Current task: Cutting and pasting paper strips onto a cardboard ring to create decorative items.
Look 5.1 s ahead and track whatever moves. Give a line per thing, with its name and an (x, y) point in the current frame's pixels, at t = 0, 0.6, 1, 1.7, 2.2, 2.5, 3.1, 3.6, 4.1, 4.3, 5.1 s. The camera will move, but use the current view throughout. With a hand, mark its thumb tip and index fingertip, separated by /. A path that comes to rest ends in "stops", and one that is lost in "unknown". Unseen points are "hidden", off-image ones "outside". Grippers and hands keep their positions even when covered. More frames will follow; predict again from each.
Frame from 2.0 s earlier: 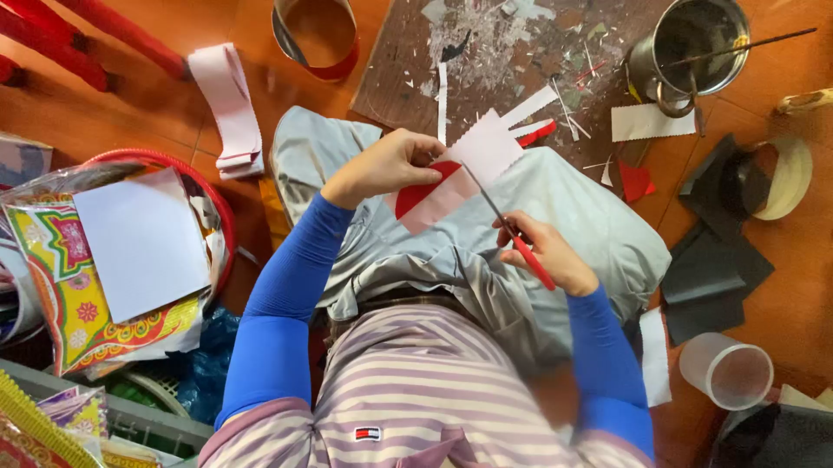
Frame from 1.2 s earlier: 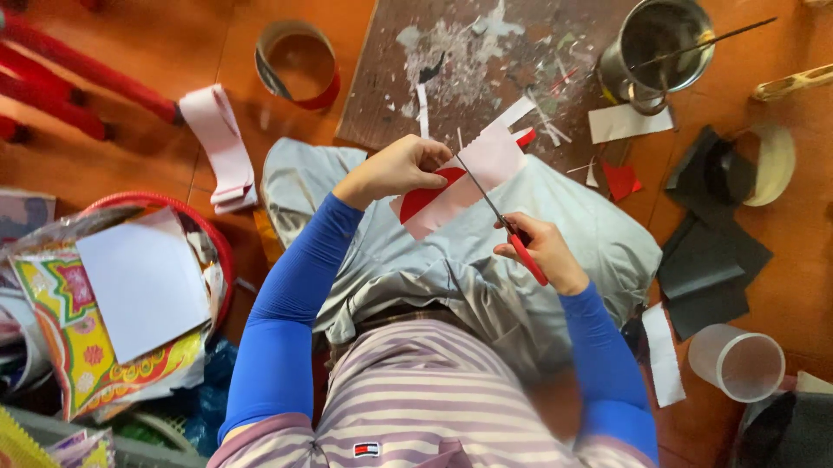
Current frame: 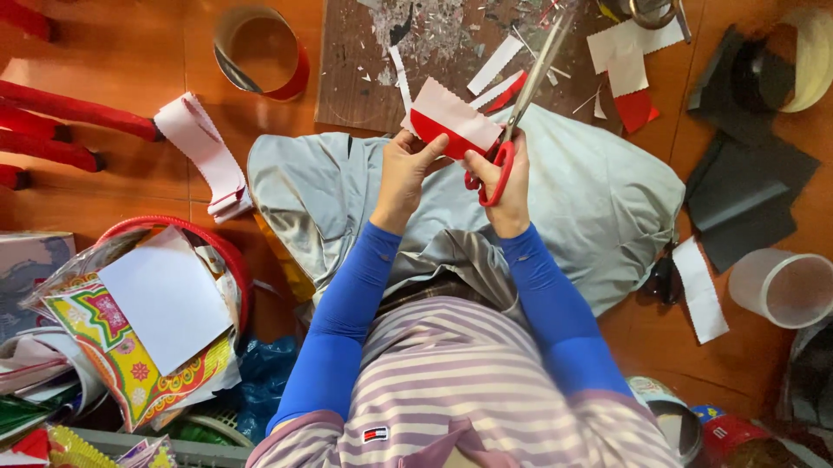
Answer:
red-handled scissors: (508, 134) (506, 138) (487, 143) (488, 141) (506, 141) (501, 144) (464, 191) (496, 155) stops
red leaf-shaped paper template: (442, 138) (441, 144) (403, 104) (428, 125) (441, 143) (435, 144) (394, 112) (433, 146) (445, 143) stops
red paper piece with pale backing: (458, 114) (456, 123) (407, 77) (436, 100) (456, 125) (452, 124) (411, 91) (453, 133) (467, 132) stops
left hand: (440, 137)/(440, 129) (446, 149)/(447, 147) (418, 105)/(413, 99) (439, 130)/(434, 119) (445, 150)/(448, 144) (447, 148)/(446, 146) (410, 122)/(411, 120) (446, 160)/(447, 160) (442, 152)/(445, 147) stops
right hand: (470, 151)/(493, 128) (468, 158)/(494, 133) (475, 155)/(470, 146) (471, 159)/(469, 148) (474, 159)/(491, 140) (468, 159)/(487, 140) (458, 206)/(448, 190) (455, 178)/(473, 154) (466, 171)/(487, 152) stops

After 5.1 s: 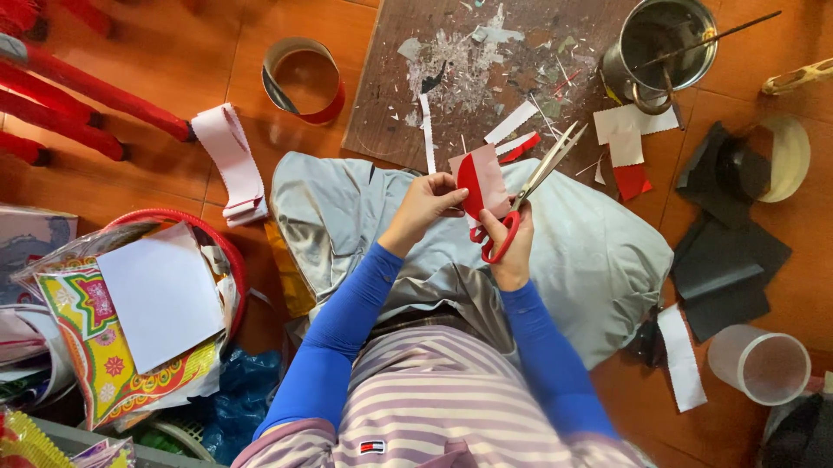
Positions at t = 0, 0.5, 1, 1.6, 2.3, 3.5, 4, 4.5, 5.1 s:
red-handled scissors: (519, 199) (522, 200) (524, 199) (527, 200) (532, 201) (470, 228) (471, 229) (469, 230) (479, 224)
red leaf-shaped paper template: (470, 186) (473, 183) (474, 181) (478, 180) (479, 183) (443, 151) (444, 149) (445, 154) (461, 172)
red paper piece with pale backing: (489, 179) (491, 177) (493, 176) (497, 175) (498, 178) (465, 146) (466, 144) (465, 147) (477, 166)
left hand: (462, 190)/(464, 189) (467, 192)/(470, 194) (463, 184)/(465, 189) (465, 185)/(467, 190) (479, 194)/(479, 197) (447, 161)/(448, 160) (449, 162)/(449, 162) (448, 165)/(449, 164) (462, 184)/(464, 183)
right hand: (484, 211)/(502, 198) (487, 210)/(505, 197) (490, 208)/(508, 195) (492, 209)/(512, 197) (495, 211)/(516, 200) (455, 242)/(458, 228) (454, 239)/(459, 226) (455, 241)/(458, 231) (463, 234)/(466, 228)

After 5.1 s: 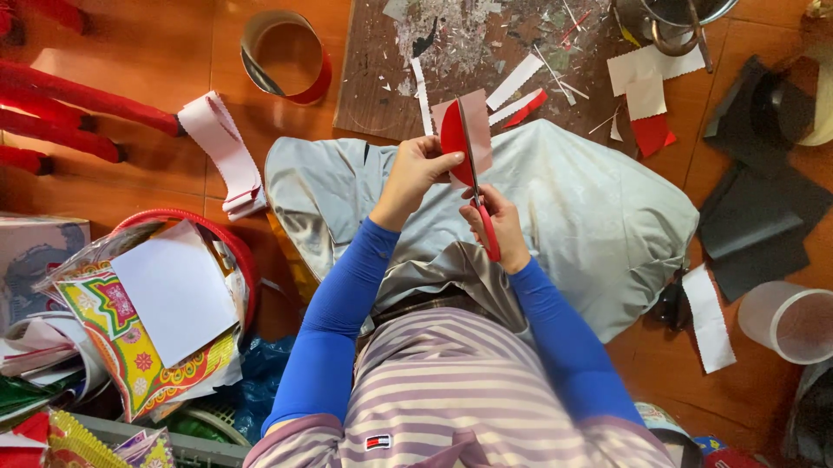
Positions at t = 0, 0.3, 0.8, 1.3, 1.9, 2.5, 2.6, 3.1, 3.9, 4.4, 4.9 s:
red-handled scissors: (478, 195) (478, 197) (522, 166) (544, 168) (515, 174) (477, 186) (479, 186) (481, 188) (478, 192) (475, 193) (481, 187)
red leaf-shaped paper template: (454, 139) (453, 140) (464, 209) (473, 181) (440, 121) (436, 118) (440, 118) (440, 117) (436, 113) (432, 109) (440, 102)
red paper piece with pale backing: (472, 131) (469, 132) (481, 190) (478, 173) (450, 115) (419, 99) (422, 98) (418, 97) (420, 87) (419, 76) hidden
left hand: (457, 153)/(459, 151) (457, 154)/(460, 151) (455, 219)/(451, 214) (448, 187)/(446, 181) (451, 124)/(454, 119) (449, 121)/(450, 115) (451, 122)/(452, 115) (454, 121)/(455, 114) (449, 121)/(451, 114) (444, 120)/(446, 116) (453, 117)/(453, 110)
right hand: (460, 207)/(464, 199) (458, 208)/(464, 198) (488, 195)/(506, 166) (501, 189)/(526, 169) (500, 182)/(502, 173) (463, 202)/(460, 187) (464, 201)/(461, 187) (472, 201)/(464, 187) (463, 205)/(463, 196) (461, 209)/(462, 196) (469, 205)/(470, 189)

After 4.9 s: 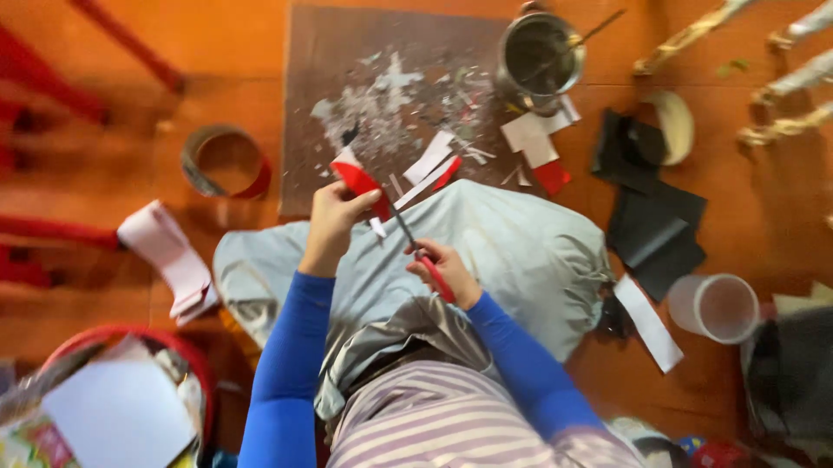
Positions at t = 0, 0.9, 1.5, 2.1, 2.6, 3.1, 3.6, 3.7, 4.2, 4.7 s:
red-handled scissors: (415, 248) (441, 192) (446, 199) (415, 233) (404, 235) (402, 235) (403, 238) (404, 238) (407, 239) (450, 176)
red leaf-shaped paper template: (362, 186) (415, 211) (411, 231) (382, 213) (383, 212) (381, 211) (375, 212) (374, 213) (369, 212) (357, 188)
left hand: (375, 195)/(375, 190) (420, 228)/(425, 221) (410, 209)/(411, 207) (377, 192)/(378, 194) (381, 191)/(381, 194) (378, 189)/(378, 190) (374, 193)/(375, 194) (373, 194)/(373, 196) (372, 196)/(372, 195) (347, 167)/(349, 169)
right hand: (409, 266)/(407, 252) (415, 214)/(427, 187) (415, 219)/(429, 200) (417, 248)/(399, 230) (400, 251)/(397, 235) (401, 251)/(394, 236) (398, 251)/(397, 240) (399, 252)/(398, 240) (401, 254)/(398, 239) (450, 194)/(456, 169)

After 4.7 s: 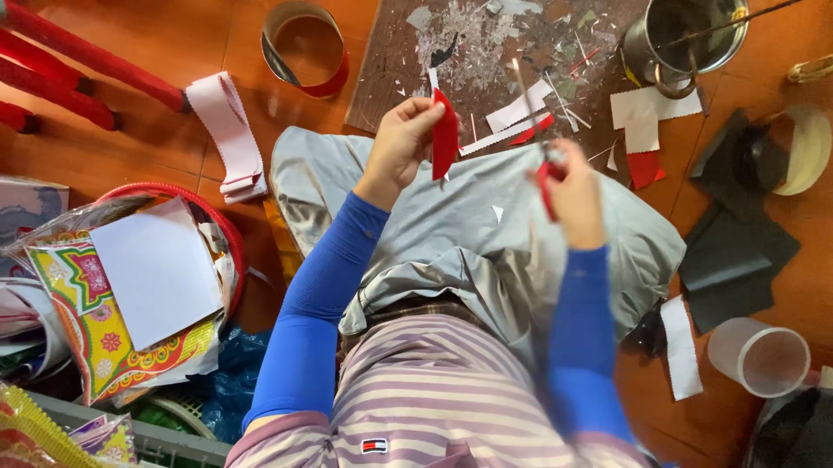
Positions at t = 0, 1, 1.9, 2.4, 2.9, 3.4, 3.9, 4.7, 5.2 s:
red-handled scissors: (544, 153) (566, 96) (587, 97) (563, 104) (462, 172) (468, 177) (469, 181) (601, 109) (601, 109)
red leaf-shaped paper template: (444, 134) (466, 114) (435, 119) (434, 110) (446, 114) (451, 115) (446, 113) (392, 116) (400, 119)
red paper piece with pale backing: hidden (425, 136) (458, 117) (458, 111) hidden hidden hidden (436, 126) (431, 142)
left hand: (442, 107)/(442, 111) (413, 120)/(416, 118) (438, 134)/(437, 134) (436, 122)/(436, 120) (450, 130)/(448, 129) (455, 133)/(453, 132) (450, 134)/(448, 132) (395, 124)/(392, 113) (403, 132)/(401, 115)
right hand: (531, 171)/(548, 148) (469, 112)/(468, 117) (581, 133)/(583, 122) (556, 125)/(555, 114) (452, 198)/(445, 179) (458, 195)/(454, 188) (456, 194)/(455, 189) (527, 119)/(525, 104) (445, 144)/(444, 133)

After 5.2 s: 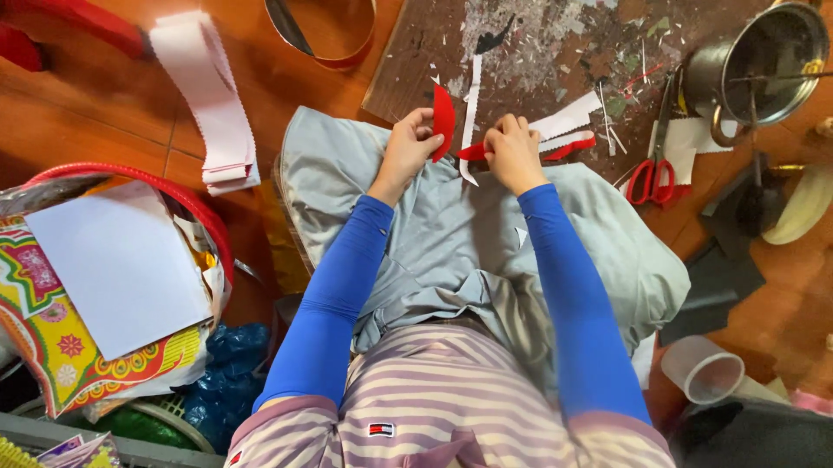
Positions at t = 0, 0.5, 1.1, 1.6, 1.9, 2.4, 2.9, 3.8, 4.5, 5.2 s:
red leaf-shaped paper template: (442, 121) (447, 119) (443, 117) (440, 117) (433, 114) (296, 31) (278, 18) (463, 112) (394, 116) (490, 194)
red paper piece with pale backing: (474, 152) (484, 148) (459, 117) (451, 113) (442, 107) (302, 34) (285, 21) (479, 109) (572, 149) (572, 149)
short glue stick applicator: (755, 130) (755, 130) (755, 130) (755, 130) hidden hidden hidden hidden (784, 126) (722, 110)
left hand: (444, 137)/(444, 115) (443, 136)/(446, 113) (443, 135)/(447, 114) (438, 120)/(444, 114) (430, 116)/(433, 112) (296, 35)/(290, 28) (277, 17)/(263, 8) (456, 111)/(450, 106) (388, 125)/(387, 121) (479, 193)/(489, 192)
right hand: (487, 155)/(490, 144) (497, 149)/(497, 141) (464, 124)/(465, 118) (451, 126)/(457, 121) (459, 149)/(458, 147) (436, 177)/(437, 175) (438, 174)/(438, 172) (486, 130)/(486, 115) (795, 153)/(798, 138) (700, 149)/(691, 145)

